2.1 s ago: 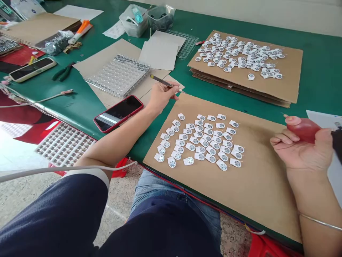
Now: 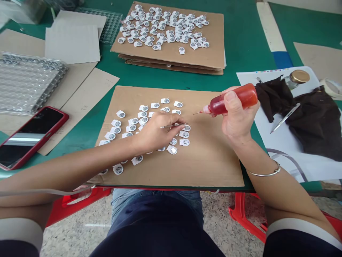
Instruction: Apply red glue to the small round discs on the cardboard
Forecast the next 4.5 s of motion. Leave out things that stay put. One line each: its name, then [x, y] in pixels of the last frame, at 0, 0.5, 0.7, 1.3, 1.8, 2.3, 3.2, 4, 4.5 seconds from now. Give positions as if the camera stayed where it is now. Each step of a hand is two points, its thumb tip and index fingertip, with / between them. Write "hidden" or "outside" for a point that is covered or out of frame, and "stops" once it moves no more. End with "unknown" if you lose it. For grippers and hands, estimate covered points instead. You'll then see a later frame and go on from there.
red glue squeeze bottle: [233, 100] [225, 103] [225, 103] [221, 103] [206, 111] [202, 113] [202, 113] [202, 112] [203, 111]
thin metal pick tool with yellow end: [174, 126] [174, 137] [175, 137] [179, 140] [181, 158] stops
left hand: [183, 127]/[186, 126] [183, 134]/[185, 134] [184, 134]/[185, 134] [179, 135]/[181, 139] [184, 141]/[183, 145] stops
right hand: [228, 90]/[223, 97] [217, 96]/[215, 100] [216, 96]/[215, 101] [212, 97]/[212, 101] [192, 111]/[198, 109] [189, 115]/[195, 113] [190, 113]/[195, 116] [191, 112]/[195, 116] [192, 109]/[197, 114]

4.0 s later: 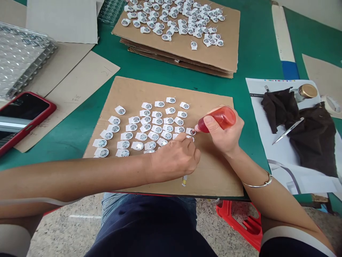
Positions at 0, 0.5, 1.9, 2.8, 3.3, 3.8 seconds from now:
red glue squeeze bottle: [216, 120] [217, 118] [224, 117] [237, 130] [230, 129] [227, 128]
thin metal pick tool with yellow end: [186, 167] [187, 167] [181, 157] [180, 149] stops
left hand: [192, 150]/[188, 153] [192, 149]/[188, 153] [179, 148]/[183, 153] [184, 144]/[188, 148] stops
right hand: [203, 118]/[207, 123] [205, 115]/[209, 120] [213, 111]/[214, 116] [226, 126]/[229, 121] [217, 126]/[223, 125] [215, 126]/[220, 124]

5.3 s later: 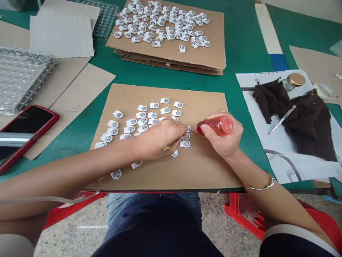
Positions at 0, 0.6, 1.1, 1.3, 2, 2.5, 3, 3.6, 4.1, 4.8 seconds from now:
red glue squeeze bottle: [215, 126] [215, 126] [214, 126] [214, 126] [214, 125] [241, 104] [236, 108] [225, 113] [206, 122] [204, 122]
thin metal pick tool with yellow end: [175, 141] [175, 139] [173, 136] [173, 134] [173, 134] [169, 155] [173, 151] [174, 155] [181, 170] [181, 171]
left hand: [182, 138]/[184, 142] [185, 136]/[184, 141] [184, 135]/[181, 141] [182, 135]/[180, 139] [183, 134]/[182, 138] [180, 149]/[183, 151] [182, 147]/[185, 149] [181, 149]/[185, 151] [182, 154]/[183, 158] [182, 154]/[182, 159]
right hand: [200, 127]/[208, 122] [201, 126]/[208, 122] [201, 126]/[208, 124] [200, 126]/[207, 124] [204, 124]/[209, 121] [239, 95]/[227, 103] [235, 99]/[227, 107] [218, 107]/[215, 111] [191, 122]/[198, 123] [189, 123]/[196, 124]

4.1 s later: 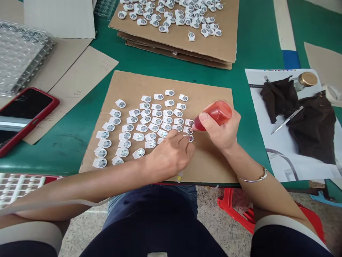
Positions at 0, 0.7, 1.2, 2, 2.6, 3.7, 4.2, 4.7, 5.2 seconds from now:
red glue squeeze bottle: [213, 116] [211, 116] [211, 116] [214, 114] [216, 115] [229, 126] [226, 127] [222, 127] [221, 131]
thin metal pick tool with yellow end: [183, 163] [183, 164] [183, 164] [181, 162] [181, 161] [174, 138] [175, 141] stops
left hand: [185, 147]/[185, 152] [185, 148]/[184, 152] [184, 147]/[184, 152] [185, 148]/[185, 153] [184, 148]/[185, 153] [182, 138]/[188, 141] [184, 139]/[188, 142] stops
right hand: [197, 115]/[204, 117] [196, 116]/[202, 118] [197, 115]/[202, 117] [201, 111]/[206, 116] [200, 116]/[209, 117] [212, 125]/[220, 121] [213, 125]/[218, 122] [208, 126]/[214, 121] [205, 130]/[213, 124]

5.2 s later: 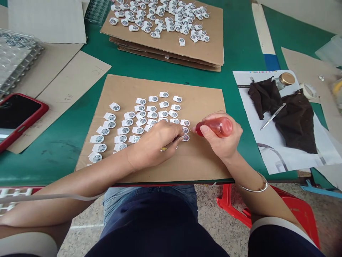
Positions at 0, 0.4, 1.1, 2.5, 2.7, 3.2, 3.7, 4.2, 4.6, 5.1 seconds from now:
red glue squeeze bottle: [214, 128] [214, 128] [214, 128] [211, 128] [211, 128] [270, 95] [245, 109] [244, 108] [223, 114] [206, 122]
thin metal pick tool with yellow end: [172, 142] [172, 142] [171, 141] [170, 139] [170, 138] [168, 149] [174, 158] [173, 156] [186, 171] [189, 179]
left hand: [181, 139]/[183, 142] [180, 139]/[182, 142] [178, 139]/[182, 143] [178, 138]/[183, 140] [177, 138]/[183, 140] [179, 143]/[183, 145] [182, 151]/[185, 151] [180, 149]/[184, 151] [182, 155]/[185, 162] [188, 160]/[187, 164]
right hand: [200, 128]/[207, 122] [200, 129]/[206, 123] [200, 128]/[206, 123] [198, 128]/[204, 124] [199, 128]/[204, 123] [289, 81]/[254, 91] [245, 100]/[231, 107] [244, 101]/[229, 106] [215, 109]/[210, 111] [189, 124]/[197, 124]

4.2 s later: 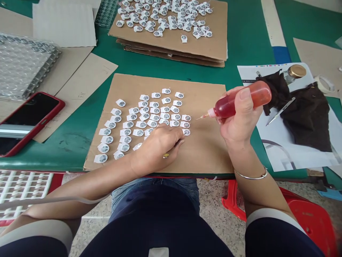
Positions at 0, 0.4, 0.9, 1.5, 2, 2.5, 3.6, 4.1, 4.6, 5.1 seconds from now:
red glue squeeze bottle: [242, 100] [220, 106] [203, 115] [201, 115] [203, 113] [205, 112] hidden [218, 136] [216, 135] [215, 137]
thin metal pick tool with yellow end: [173, 148] [185, 162] [188, 171] [186, 171] [186, 171] [183, 168] [167, 139] [168, 142] stops
left hand: [180, 141]/[183, 144] [181, 148]/[184, 154] [187, 152]/[186, 157] [186, 151]/[185, 156] [186, 151]/[185, 157] [181, 150]/[183, 157] [176, 138]/[181, 141] [175, 139]/[180, 142] stops
right hand: [240, 92]/[227, 99] [212, 101]/[208, 105] [187, 116]/[195, 118] [186, 116]/[193, 118] [188, 114]/[195, 115] [190, 112]/[198, 113] unknown

